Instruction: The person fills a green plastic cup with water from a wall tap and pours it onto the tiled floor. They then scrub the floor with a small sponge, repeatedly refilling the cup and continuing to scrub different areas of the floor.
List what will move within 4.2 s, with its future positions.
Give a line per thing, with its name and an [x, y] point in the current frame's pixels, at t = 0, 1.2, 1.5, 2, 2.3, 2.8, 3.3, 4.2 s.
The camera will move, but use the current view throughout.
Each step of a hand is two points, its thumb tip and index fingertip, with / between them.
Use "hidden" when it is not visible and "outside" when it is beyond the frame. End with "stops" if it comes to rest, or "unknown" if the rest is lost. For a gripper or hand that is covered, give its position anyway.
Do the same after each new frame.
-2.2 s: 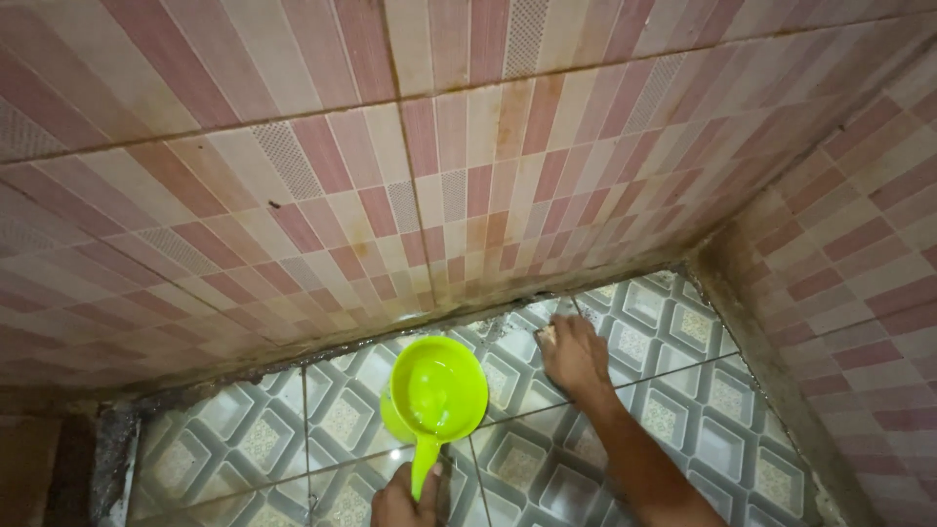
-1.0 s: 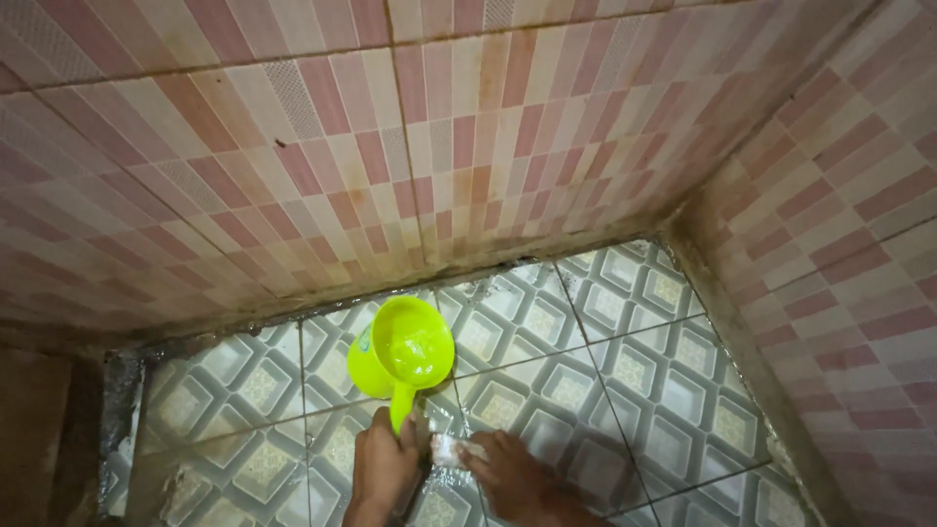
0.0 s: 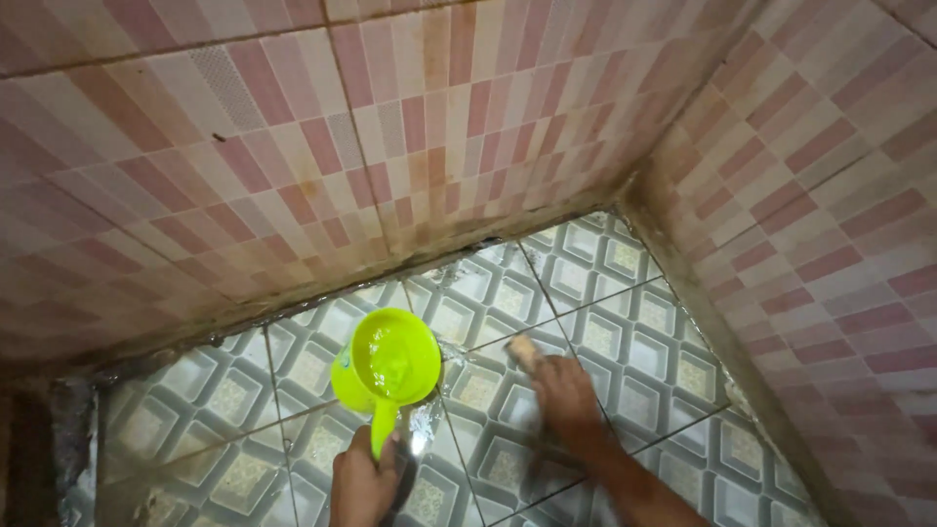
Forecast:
green plastic water dipper: [388, 362] [369, 371] [369, 376] [362, 390] [363, 393] [345, 401] [358, 397] [343, 399]
small tan scrub brush: [529, 357] [542, 349] [543, 349] [540, 346] [492, 361] [511, 325] [498, 321] [438, 408]
left hand: [393, 437]/[382, 442] [375, 440]/[376, 451] [375, 444]/[375, 442] [378, 459]/[383, 474] [380, 459]/[391, 460] [369, 474]/[360, 489] [384, 466]/[373, 478] [365, 469]/[361, 486]
right hand: [537, 383]/[535, 363] [547, 375]/[549, 351] [546, 371]/[548, 351] [543, 368]/[543, 350] [499, 366]/[502, 378] [528, 350]/[517, 322] [517, 345]/[502, 317] [444, 394]/[434, 380]

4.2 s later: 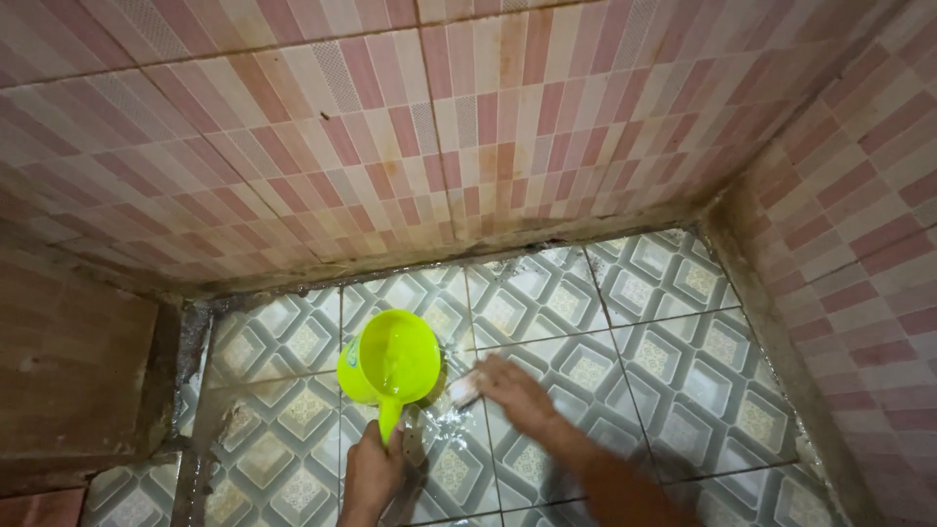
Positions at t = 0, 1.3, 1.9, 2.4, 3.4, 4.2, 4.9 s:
green plastic water dipper: [391, 360] [403, 326] [408, 324] stops
small tan scrub brush: [471, 386] [498, 367] [511, 347] [498, 354] [481, 386] [525, 339] [524, 336]
left hand: [398, 425]/[393, 440] [408, 385]/[407, 404] [417, 377]/[422, 400] [418, 377]/[424, 396] [420, 369]/[432, 384] stops
right hand: [479, 373]/[474, 361] [498, 392]/[487, 360] [503, 370]/[509, 334] [496, 375]/[501, 344] [469, 421]/[469, 377] [512, 363]/[532, 327] [506, 362]/[525, 323]

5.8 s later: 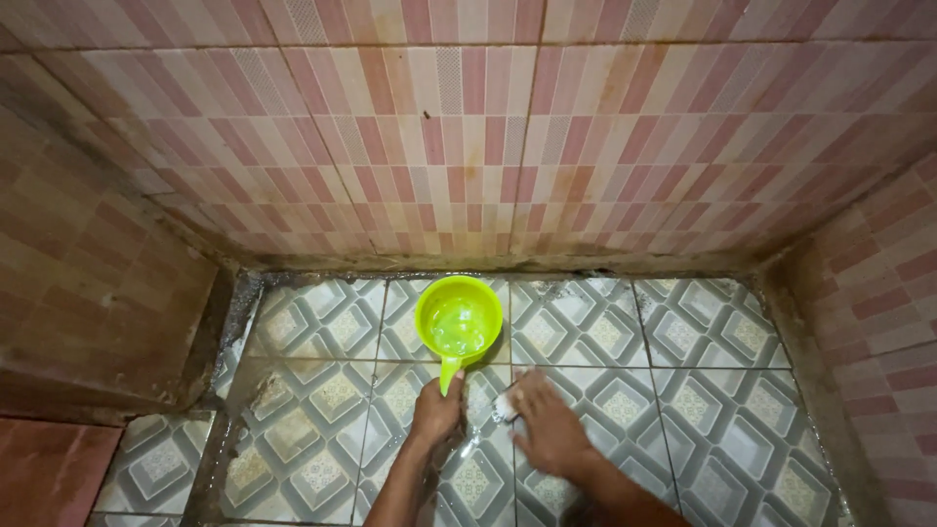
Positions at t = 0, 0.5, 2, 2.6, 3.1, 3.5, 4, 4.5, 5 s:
green plastic water dipper: [458, 321] [459, 321] [458, 319] [461, 319] [460, 320] [420, 332] [274, 402] [279, 399] [324, 370]
small tan scrub brush: [511, 404] [497, 408] [529, 380] [536, 387] [541, 380] stops
left hand: [459, 371]/[467, 392] [461, 370]/[467, 392] [458, 370]/[467, 393] [461, 369]/[466, 393] [459, 372]/[464, 391] [418, 387]/[434, 392] [293, 448]/[292, 461] [312, 443]/[306, 459] [342, 420]/[336, 428]
right hand: [503, 430]/[506, 387] [485, 450]/[489, 394] [518, 413]/[523, 375] [518, 419]/[534, 374] [520, 415]/[536, 369] [531, 418]/[540, 372] [529, 416]/[540, 367] [530, 416]/[542, 369] [545, 402]/[543, 371]

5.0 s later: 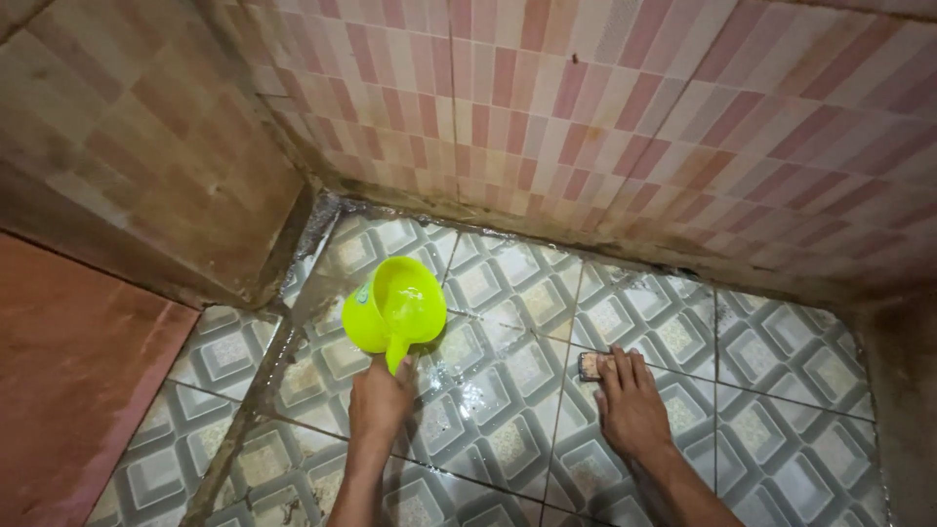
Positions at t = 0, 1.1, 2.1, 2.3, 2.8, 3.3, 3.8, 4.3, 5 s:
green plastic water dipper: [395, 307] [482, 306] [568, 279] [564, 291] [546, 300] [497, 286] [470, 293] [448, 302] [461, 296]
small tan scrub brush: [599, 366] [637, 377] [673, 362] [699, 376] [715, 369] [604, 354] [526, 385] [606, 343] [672, 347]
left hand: [406, 358]/[395, 365] [492, 369]/[475, 368] [569, 354]/[551, 353] [562, 359]/[539, 351] [534, 360]/[526, 375] [492, 342]/[489, 366] [467, 347]/[467, 372] [445, 359]/[448, 384] [458, 357]/[462, 374]
right hand: [597, 392]/[601, 361] [634, 397]/[641, 377] [663, 371]/[679, 367] [690, 384]/[704, 385] [704, 381]/[718, 375] [600, 346]/[593, 352] [531, 383]/[523, 390] [608, 360]/[612, 343] [666, 363]/[670, 351]

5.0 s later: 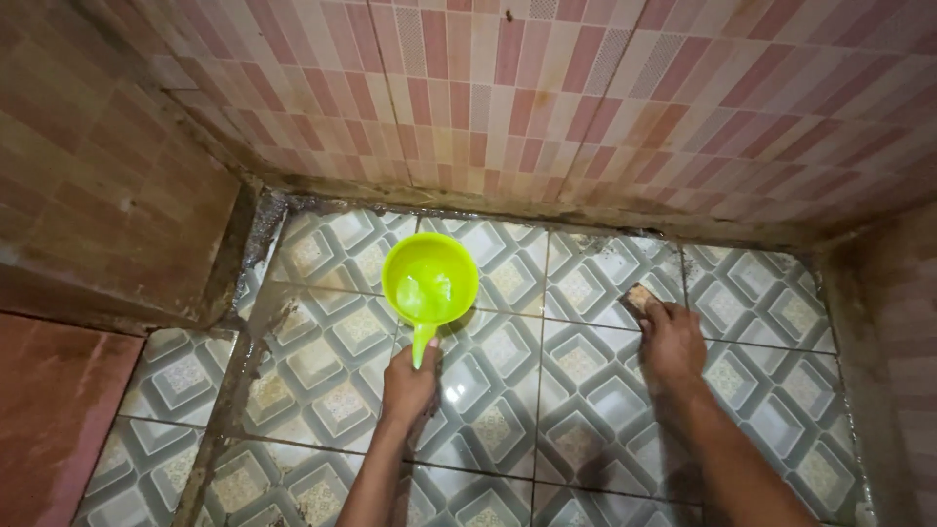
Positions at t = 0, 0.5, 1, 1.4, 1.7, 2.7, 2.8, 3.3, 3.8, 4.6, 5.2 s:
small tan scrub brush: [646, 305] [510, 350] [627, 297] [490, 341] [548, 304] [547, 297] [540, 321] [538, 305] [542, 282] [566, 306] [550, 296]
left hand: [433, 344]/[439, 360] [424, 337]/[430, 361] [431, 326]/[442, 353] [439, 321]/[447, 349] [442, 323]/[449, 351] [440, 323]/[445, 352] [440, 320]/[447, 350] [441, 324]/[447, 354] [441, 320]/[444, 350] [439, 318]/[444, 349] [444, 324]/[449, 355]
right hand: [642, 322]/[643, 309] [519, 371]/[518, 361] [624, 297]/[614, 319] [516, 351]/[500, 341] [549, 326]/[549, 315] [552, 318]/[548, 300] [544, 340]/[540, 322] [532, 329]/[542, 305] [528, 314]/[544, 282] [541, 343]/[566, 302] [532, 328]/[551, 287]

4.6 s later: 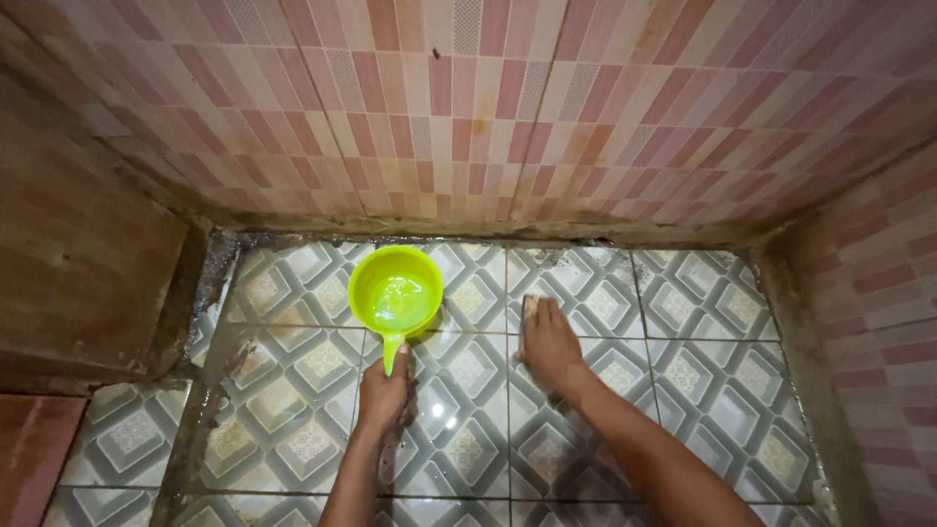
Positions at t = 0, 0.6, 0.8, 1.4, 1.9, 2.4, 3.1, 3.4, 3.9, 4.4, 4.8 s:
green plastic water dipper: [395, 293] [397, 293] [396, 293] [399, 289] [401, 289] [372, 294] [328, 306] [332, 308] [325, 315] [326, 314] [328, 302]
small tan scrub brush: [530, 318] [513, 310] [505, 358] [485, 367] [515, 315] [477, 326] [427, 328] [425, 339] [439, 307] [440, 306] [396, 364]
left hand: [403, 343]/[410, 374] [408, 349]/[417, 379] [407, 348]/[418, 377] [408, 346]/[417, 374] [407, 345]/[413, 370] [378, 349]/[388, 373] [342, 362]/[356, 381] [344, 363]/[357, 388] [336, 369]/[351, 393] [336, 366]/[351, 391] [340, 356]/[354, 378]
right hand: [510, 357]/[530, 313] [498, 343]/[513, 301] [499, 400]/[506, 354] [471, 408]/[484, 361] [499, 350]/[513, 307] [468, 359]/[478, 325] [407, 350]/[437, 301] [426, 371]/[433, 332] [431, 336]/[441, 300] [427, 332]/[445, 300] [389, 405]/[396, 362]

